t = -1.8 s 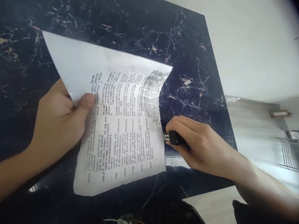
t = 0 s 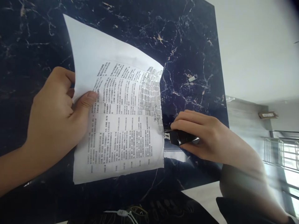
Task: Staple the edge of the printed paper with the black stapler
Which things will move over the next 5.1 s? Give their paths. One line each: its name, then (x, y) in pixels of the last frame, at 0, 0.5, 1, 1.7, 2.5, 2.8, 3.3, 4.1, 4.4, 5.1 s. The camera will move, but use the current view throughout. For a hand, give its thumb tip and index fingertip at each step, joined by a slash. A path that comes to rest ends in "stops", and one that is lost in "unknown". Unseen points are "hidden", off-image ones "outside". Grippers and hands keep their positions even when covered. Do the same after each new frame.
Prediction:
printed paper sheets: (121, 109) (112, 123) (109, 123) (102, 106) (102, 121) stops
black stapler: (182, 137) (179, 129) (176, 121) (171, 117) (171, 110) (174, 111) (177, 114) (182, 125) stops
strip of silver staples: hidden hidden hidden hidden (136, 110) (136, 110) (138, 111) (132, 115) (130, 116) (129, 118)
left hand: (93, 96)/(83, 85) (82, 86)/(71, 81) (94, 86)/(71, 57) (101, 101)/(108, 94) (124, 124)/(126, 101) (124, 123)/(127, 106) (124, 122)/(127, 110) (121, 118)/(119, 109) (122, 119)/(122, 110) (123, 118)/(126, 114)
right hand: (181, 137)/(171, 135) (184, 130)/(177, 124) (190, 121)/(184, 111) (180, 124)/(183, 111) (190, 108)/(183, 104) (175, 121)/(171, 104) (176, 120)/(172, 109) unknown

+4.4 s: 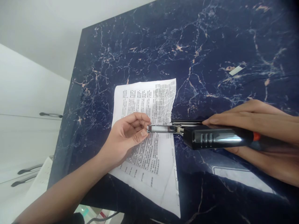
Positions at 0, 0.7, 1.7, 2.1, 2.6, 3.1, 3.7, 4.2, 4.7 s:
black stapler: (222, 137) (223, 138) (215, 133) (209, 153) (205, 154) (207, 159) (212, 161) (224, 167) (221, 177)
left hand: (151, 133)/(151, 125) (152, 133)/(155, 128) (149, 136)/(151, 124) (149, 139)/(153, 129) (145, 142)/(151, 129) (146, 138)/(150, 139) (143, 140)/(153, 139) (144, 172)/(149, 160) (146, 195)/(144, 188)
right hand: (221, 140)/(211, 123) (222, 138)/(210, 124) (216, 142)/(206, 125) (219, 150)/(192, 134) (216, 148)/(191, 133) (217, 152)/(187, 142) (221, 149)/(190, 145) (218, 136)/(216, 163) (215, 144)/(233, 186)

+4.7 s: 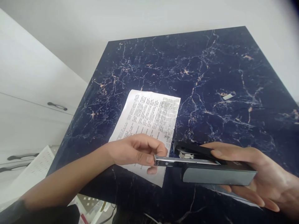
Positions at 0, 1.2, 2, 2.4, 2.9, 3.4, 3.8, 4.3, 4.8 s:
black stapler: (213, 167) (164, 170) (151, 166) (150, 155) (148, 150) stops
strip of silver staples: hidden (204, 154) (200, 131) (177, 127) (168, 131) (166, 132) (169, 134) (169, 136) (167, 136)
left hand: (160, 170)/(155, 169) (148, 126)/(168, 140) (156, 149)/(170, 143) (154, 149)/(161, 146) (153, 151)/(159, 141) (153, 151)/(158, 142) (154, 152)/(160, 145) stops
right hand: (210, 148)/(221, 180) (168, 183)/(158, 178) (201, 132)/(194, 135) (180, 132)/(179, 124) (173, 135)/(171, 129) (172, 138)/(169, 130) (171, 140)/(169, 133) (172, 141)/(169, 138) (172, 141)/(166, 138)

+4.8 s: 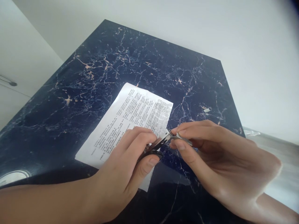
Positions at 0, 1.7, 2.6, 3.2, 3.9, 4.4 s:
black stapler: (149, 152) (136, 177) (147, 181) (146, 165) (150, 165) (155, 164)
left hand: (155, 154)/(159, 147) (141, 128)/(160, 169) (152, 136)/(169, 170) (154, 150)/(160, 142) (155, 157)/(159, 148) (159, 158)/(160, 154)
right hand: (179, 144)/(180, 141) (186, 156)/(170, 148) (184, 153)/(192, 157) (177, 138)/(173, 138) (175, 143)/(170, 144) (179, 143)/(182, 148)

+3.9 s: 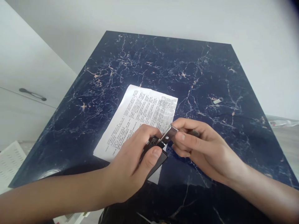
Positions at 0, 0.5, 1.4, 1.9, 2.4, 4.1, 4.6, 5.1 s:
black stapler: (154, 156) (158, 155) (153, 164) (153, 153) (153, 154) (153, 164) (154, 156) (155, 157)
strip of silver staples: hidden hidden (188, 131) (178, 132) (179, 131) (183, 129) (178, 130) (176, 130)
left hand: (159, 149)/(162, 141) (162, 150)/(164, 147) (163, 148)/(165, 155) (163, 148)/(167, 151) (165, 151)/(169, 150) (158, 144)/(164, 146) (166, 151)/(167, 159) (169, 156)/(168, 159)
right hand: (177, 135)/(172, 136) (181, 134)/(184, 139) (187, 138)/(185, 129) (180, 132)/(177, 130) (181, 133)/(180, 131) (186, 131)/(185, 126) (178, 135)/(180, 132) (177, 134)/(179, 131)

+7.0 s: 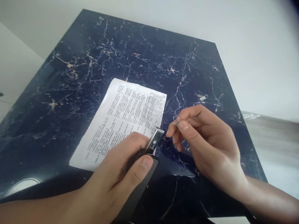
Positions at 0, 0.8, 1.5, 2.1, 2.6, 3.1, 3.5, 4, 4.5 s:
black stapler: (143, 174) (166, 166) (174, 182) (162, 182) (151, 186) (151, 190) (150, 180) (172, 149) (170, 158)
strip of silver staples: (177, 122) hidden hidden hidden hidden hidden hidden (184, 130) (175, 141)
left hand: (153, 156)/(156, 156) (143, 152)/(149, 132) (122, 122)/(128, 112) (124, 122)/(129, 119) (124, 129)/(129, 126) (125, 131)/(131, 127) (130, 129)/(132, 125) (135, 126)/(139, 123) (144, 152)/(138, 139)
right hand: (178, 129)/(177, 126) (165, 160)/(158, 145) (175, 150)/(151, 169) (161, 160)/(147, 157) (164, 199)/(155, 152) (163, 202)/(155, 167) (150, 186)/(149, 175) (173, 154)/(165, 140) (175, 161)/(165, 151)

